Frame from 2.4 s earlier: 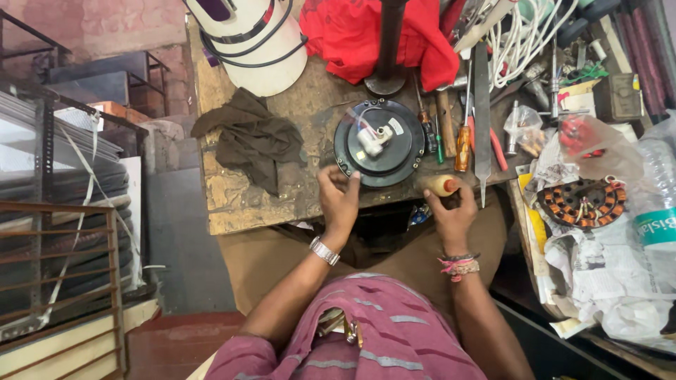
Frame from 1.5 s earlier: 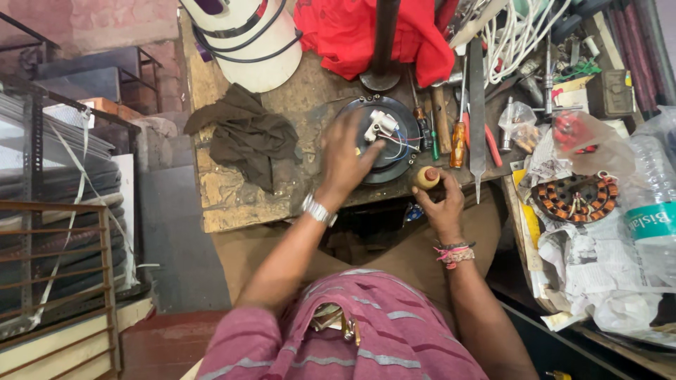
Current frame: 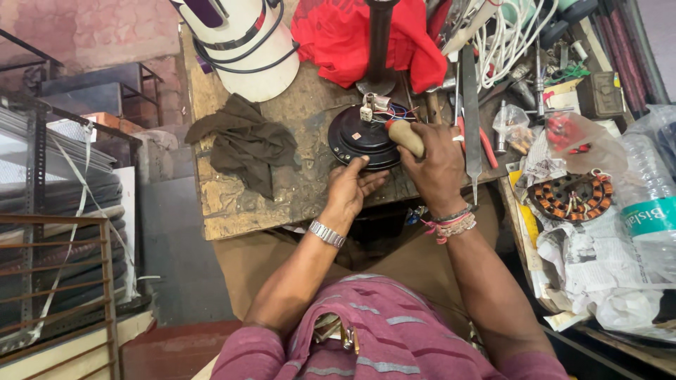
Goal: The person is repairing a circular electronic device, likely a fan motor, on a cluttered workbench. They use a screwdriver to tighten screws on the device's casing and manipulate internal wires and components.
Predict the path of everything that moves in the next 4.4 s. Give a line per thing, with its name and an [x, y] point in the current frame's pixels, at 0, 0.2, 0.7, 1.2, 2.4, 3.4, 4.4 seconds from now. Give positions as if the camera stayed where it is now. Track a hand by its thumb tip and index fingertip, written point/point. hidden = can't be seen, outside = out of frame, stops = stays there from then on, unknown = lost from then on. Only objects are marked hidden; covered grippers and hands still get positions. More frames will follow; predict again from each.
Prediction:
round black fan motor with wires: [369, 137] [368, 136] [368, 137] [368, 137] [373, 142] [371, 151] [369, 139]
small oil bottle with red cap: [405, 136] [404, 137] [403, 137] [402, 139] [517, 84] [491, 105] [491, 105]
left hand: [363, 157]/[369, 159] [363, 156]/[368, 159] [362, 156]/[367, 160] [362, 158]/[366, 161] [353, 190]/[353, 189] [373, 146]/[393, 125] [260, 152]/[234, 134]
right hand: [401, 148]/[413, 126] [401, 150]/[411, 126] [399, 149]/[410, 127] [399, 150]/[410, 129] [504, 101]/[529, 77] [381, 242]/[380, 233] [381, 238]/[382, 230]

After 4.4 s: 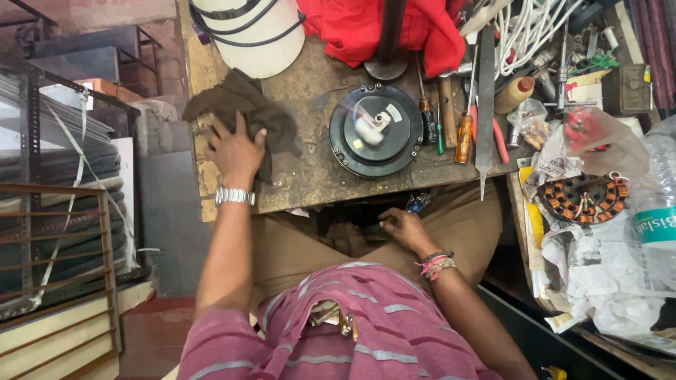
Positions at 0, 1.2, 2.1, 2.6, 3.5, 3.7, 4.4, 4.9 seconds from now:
dark brown rag: [245, 114] [266, 137] [262, 116] [261, 141] stops
left hand: [263, 129]/[237, 109] [278, 140]/[268, 138] [326, 131]/[310, 107] [380, 147]/[366, 107] [357, 156]/[354, 145] [362, 180]/[360, 174] [360, 187]/[355, 189] [345, 167]/[342, 158]
right hand: [382, 225]/[383, 216] [384, 223]/[384, 216] [376, 192]/[375, 184] [389, 167]/[391, 159] [397, 161]/[398, 154] [396, 163]/[396, 157] [393, 170]/[391, 160] [386, 176]/[385, 168]

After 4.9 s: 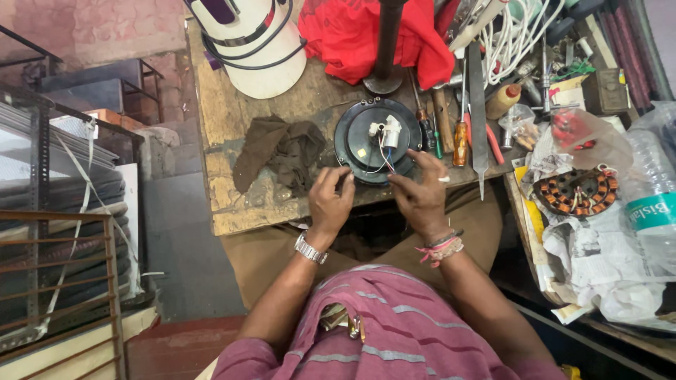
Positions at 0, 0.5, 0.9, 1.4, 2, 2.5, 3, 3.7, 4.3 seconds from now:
left hand: [352, 175]/[349, 167] [363, 170]/[361, 164] [365, 157]/[364, 152] [367, 148]/[374, 146] [367, 146]/[372, 143] [364, 144]/[368, 142] [367, 146]/[367, 134] [365, 147]/[367, 137] [364, 149]/[362, 148]
right hand: [392, 182]/[391, 174] [415, 159]/[416, 154] [383, 150]/[386, 142] [379, 151]/[378, 143] [379, 149]/[380, 143] [379, 149]/[381, 142] [380, 148]/[384, 142] [377, 147]/[382, 141] [375, 151]/[376, 144]

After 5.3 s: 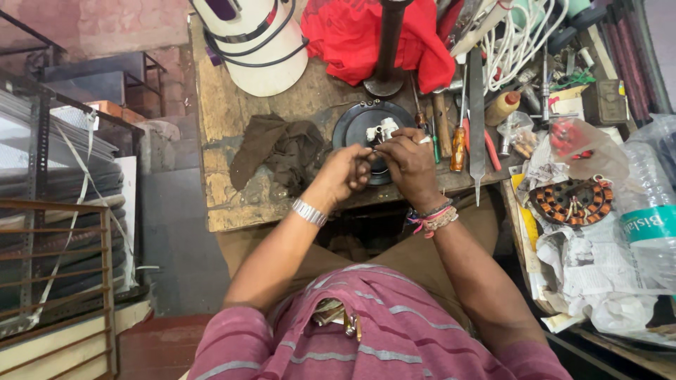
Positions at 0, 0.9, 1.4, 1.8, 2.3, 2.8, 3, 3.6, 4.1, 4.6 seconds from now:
left hand: [364, 147]/[369, 156] [364, 152]/[366, 140] [364, 144]/[368, 155] [369, 150]/[367, 145] [363, 153]/[367, 142] [366, 146]/[368, 149] [351, 153]/[352, 151] [362, 182]/[358, 170] [369, 177]/[368, 174] [375, 180]/[372, 177]
right hand: [382, 153]/[379, 146] [381, 149]/[381, 143] [382, 151]/[379, 143] [380, 150]/[380, 144] [381, 150]/[382, 144] [379, 153]/[377, 147] [399, 150]/[400, 142] [420, 174]/[423, 165] [388, 180]/[390, 174] [390, 177]/[387, 166]

